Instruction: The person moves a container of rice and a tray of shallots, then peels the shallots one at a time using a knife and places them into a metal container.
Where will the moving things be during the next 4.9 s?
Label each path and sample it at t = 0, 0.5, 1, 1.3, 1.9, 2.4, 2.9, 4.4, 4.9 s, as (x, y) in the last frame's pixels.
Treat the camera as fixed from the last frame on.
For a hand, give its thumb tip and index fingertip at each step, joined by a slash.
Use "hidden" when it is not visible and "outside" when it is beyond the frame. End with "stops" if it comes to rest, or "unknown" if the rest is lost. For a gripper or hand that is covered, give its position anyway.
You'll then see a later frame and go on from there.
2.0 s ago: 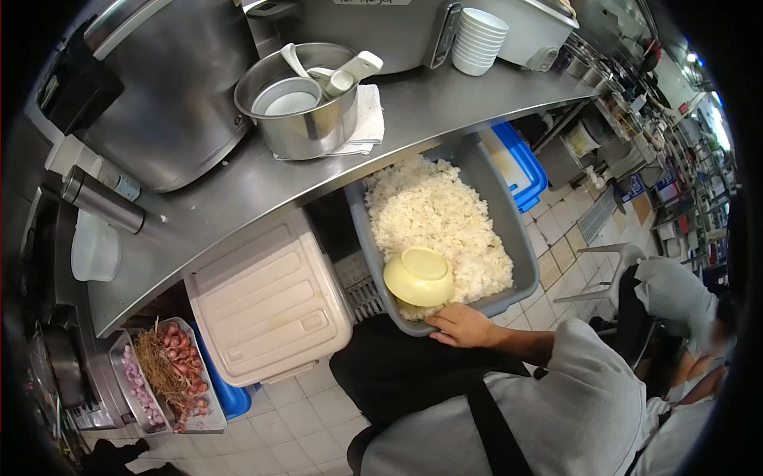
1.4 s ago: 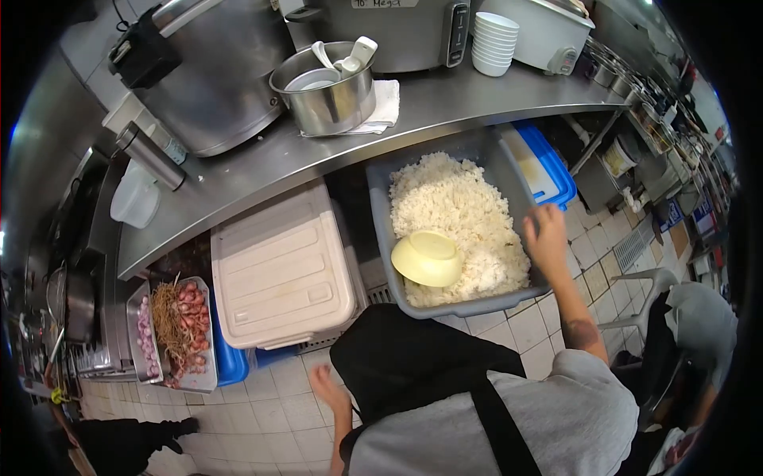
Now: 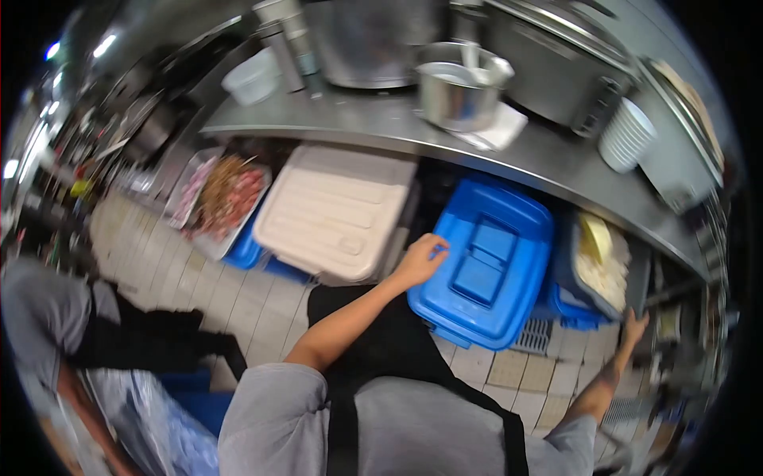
grey plastic tub of rice: (602, 267) (583, 260) stops
large flat metal tray: (222, 205) (222, 205) (232, 212) (231, 215) (213, 227) (283, 258) (345, 247) (315, 216) (315, 216)
steel pan of peeled shallots: (191, 188) (191, 188) (191, 188) (195, 190) (180, 199) (240, 212) (307, 204) (493, 285) (473, 255)
bunch of shallots with dry stalks: (229, 193) (229, 193) (229, 193) (235, 193) (222, 207) (306, 231) (384, 211) (356, 185) (356, 185)
left hand: (444, 252)/(444, 247) (213, 272)/(219, 275) (199, 244)/(210, 249) (198, 243)/(208, 248) (187, 264)/(194, 270) (245, 296)/(254, 303) (333, 290)/(343, 284) (379, 258)/(405, 275) (358, 277)/(357, 290)
right hand: (633, 309)/(648, 308) (487, 225)/(492, 216) (266, 163)/(269, 163) (260, 164)/(270, 170) (245, 173)/(255, 181) (345, 195)/(351, 203) (360, 211)/(371, 222) (520, 347)/(515, 348) (470, 258)/(475, 247)

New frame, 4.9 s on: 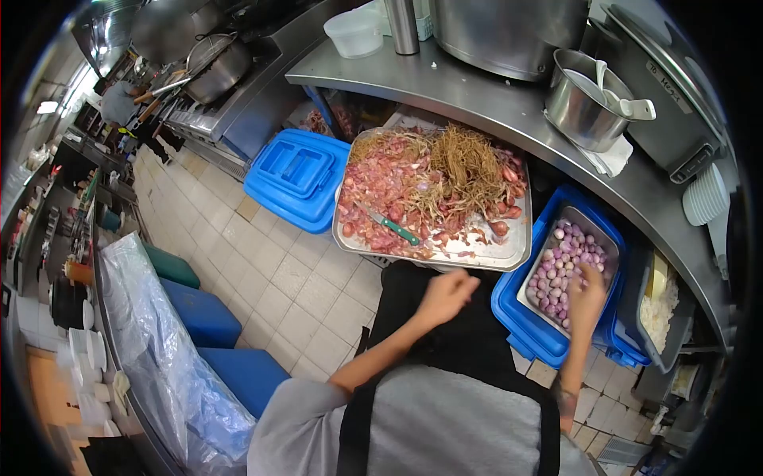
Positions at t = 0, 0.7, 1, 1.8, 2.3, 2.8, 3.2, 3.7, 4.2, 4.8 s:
large flat metal tray: (433, 199) (438, 208) (445, 213) stops
green-handled knife: (389, 224) (422, 229) (451, 216) (435, 240) (443, 236) (457, 222) (443, 222) (432, 237) (442, 227) (451, 225)
left hand: (469, 275)/(462, 288) (365, 269)/(344, 261) (418, 233)/(408, 230) (422, 239)/(416, 226) (430, 241)/(424, 227) (400, 234)/(407, 224) (401, 229)/(411, 224) (412, 236)/(409, 226) (420, 235)/(422, 224) (409, 235)/(410, 225)
right hand: (572, 279)/(579, 269) (437, 245)/(430, 226) (454, 228)/(455, 219) (435, 240)/(427, 231) (441, 234)/(438, 235) (450, 222)/(447, 218) (440, 234)/(434, 214) (427, 246)/(422, 231) (438, 230)/(431, 222) (445, 234)/(444, 216)

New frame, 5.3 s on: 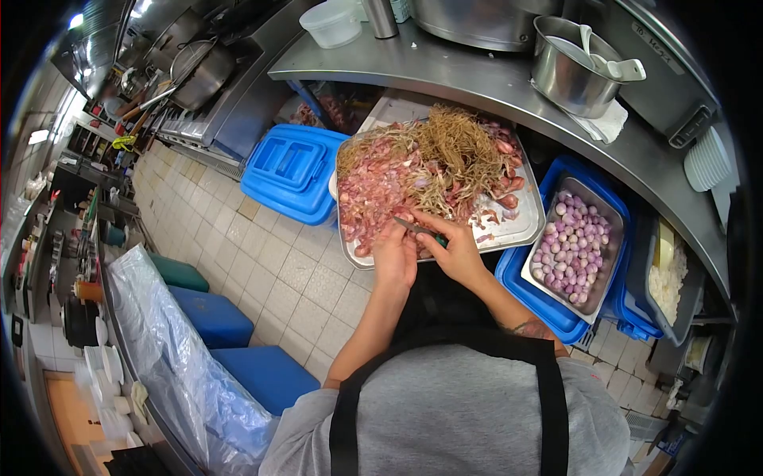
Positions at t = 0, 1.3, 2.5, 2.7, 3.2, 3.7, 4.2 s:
green-handled knife: (420, 230) (439, 212) (423, 220) (441, 207) (430, 226) (443, 212) (436, 227)
small shallot: (403, 232) (410, 214) stops
left hand: (402, 218)/(405, 212) (407, 221)/(405, 201) (412, 222)/(407, 204) stops
right hand: (423, 236)/(419, 213) (435, 221)/(435, 200) (431, 225)/(424, 205) (443, 208)/(433, 197) (435, 231)/(429, 207) (445, 215)/(434, 205) (438, 235)/(428, 213)

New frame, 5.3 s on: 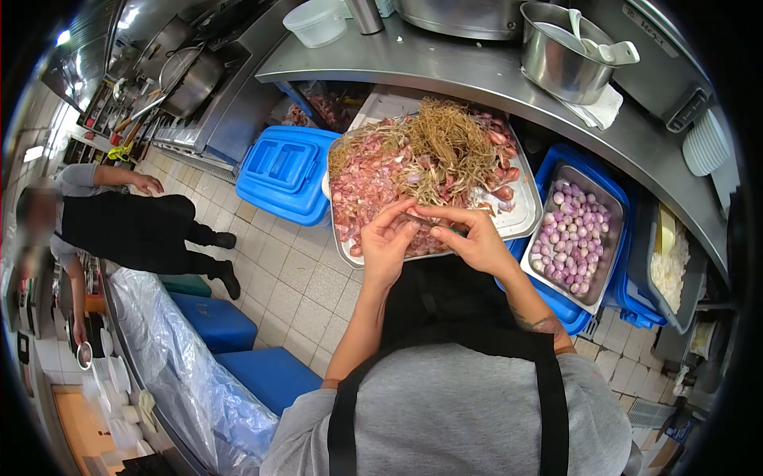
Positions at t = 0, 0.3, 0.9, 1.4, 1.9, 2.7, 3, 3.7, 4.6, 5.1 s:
green-handled knife: (433, 220) (431, 217) (434, 220) (430, 219) (444, 205) (433, 219) (432, 221) (430, 209) (444, 210) (449, 211)
right hand: (434, 232)/(422, 209) (434, 225)/(422, 212) (435, 226)/(425, 204) (434, 229)/(423, 209) (441, 207)/(429, 193) (436, 226)/(426, 201) (431, 229)/(421, 208) (435, 217)/(425, 204) (441, 219)/(429, 198) (450, 221)/(437, 201)

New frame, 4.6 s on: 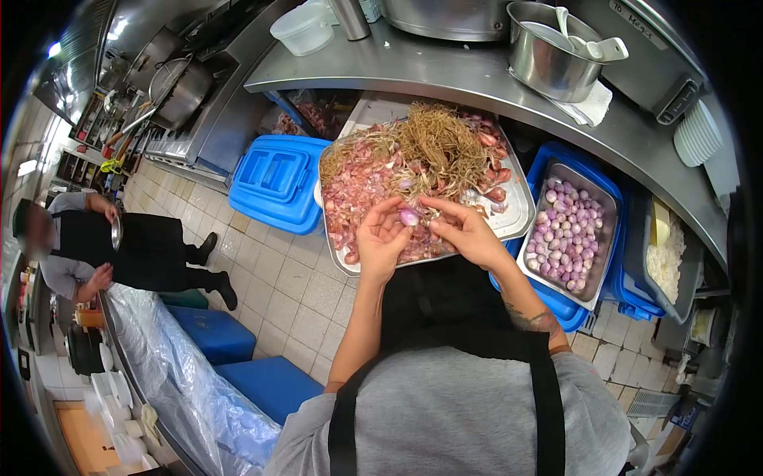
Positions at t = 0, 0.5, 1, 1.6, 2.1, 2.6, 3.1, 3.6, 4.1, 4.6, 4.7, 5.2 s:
green-handled knife: (436, 215) (442, 216) (448, 214) hidden hidden (479, 218) (483, 218) hidden hidden hidden hidden (441, 224)
bunch of shallots with dry stalks: (449, 149) (449, 149) (449, 149) (449, 149) (452, 154) (420, 147) (414, 141) (443, 146) (430, 156) (440, 151) stops
small shallot: (409, 217) (411, 212) (430, 212) (514, 215) hidden hidden hidden hidden hidden hidden hidden hidden
left hand: (411, 228)/(397, 198) (413, 223)/(400, 197) (422, 219)/(419, 200) (520, 226)/(514, 201) (471, 177)/(483, 146) (411, 121)/(418, 111) (400, 101)/(401, 90) (418, 119)/(417, 99) (399, 174)/(402, 165) (430, 216)/(424, 215) (442, 223)/(431, 223) (429, 228)/(420, 226)
right hand: (434, 225)/(421, 205) (442, 226)/(429, 206) (449, 220)/(439, 202) (457, 222)/(454, 208) (468, 226)/(471, 211) (480, 227)/(483, 214) (482, 223)/(482, 211) (451, 167)/(448, 153) (460, 150)/(457, 135) (479, 194)/(474, 184) (472, 210)/(465, 204) (438, 231)/(434, 220)

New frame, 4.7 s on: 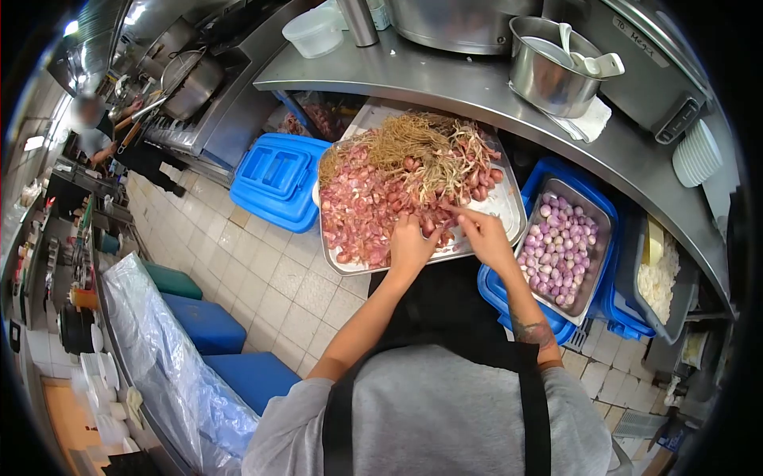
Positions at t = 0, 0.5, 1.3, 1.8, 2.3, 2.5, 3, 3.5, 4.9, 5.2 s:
green-handled knife: hidden (431, 230) (453, 248) (419, 233) (416, 240) (417, 236) (427, 234) (432, 218) (416, 228) (409, 233)
small shallot: hidden (412, 233) (414, 228) (396, 222) (397, 237) (403, 237) (408, 228) (404, 231) (392, 224) (391, 230)
left hand: (432, 229)/(422, 228) (419, 233)/(410, 230) (416, 235)/(409, 220) (399, 227)/(394, 206) (405, 242)/(401, 221) (408, 245)/(405, 226) (409, 236)/(403, 212) (408, 240)/(404, 215) (396, 231)/(392, 205) (399, 237)/(400, 213)
right hand: (461, 218)/(456, 212) (428, 236)/(425, 225) (436, 219)/(434, 223) (419, 239)/(416, 213) (419, 248)/(412, 228) (419, 244)/(416, 233) (425, 228)/(420, 228) (430, 223)/(426, 210) (419, 234)/(414, 210) (414, 236)/(406, 218)

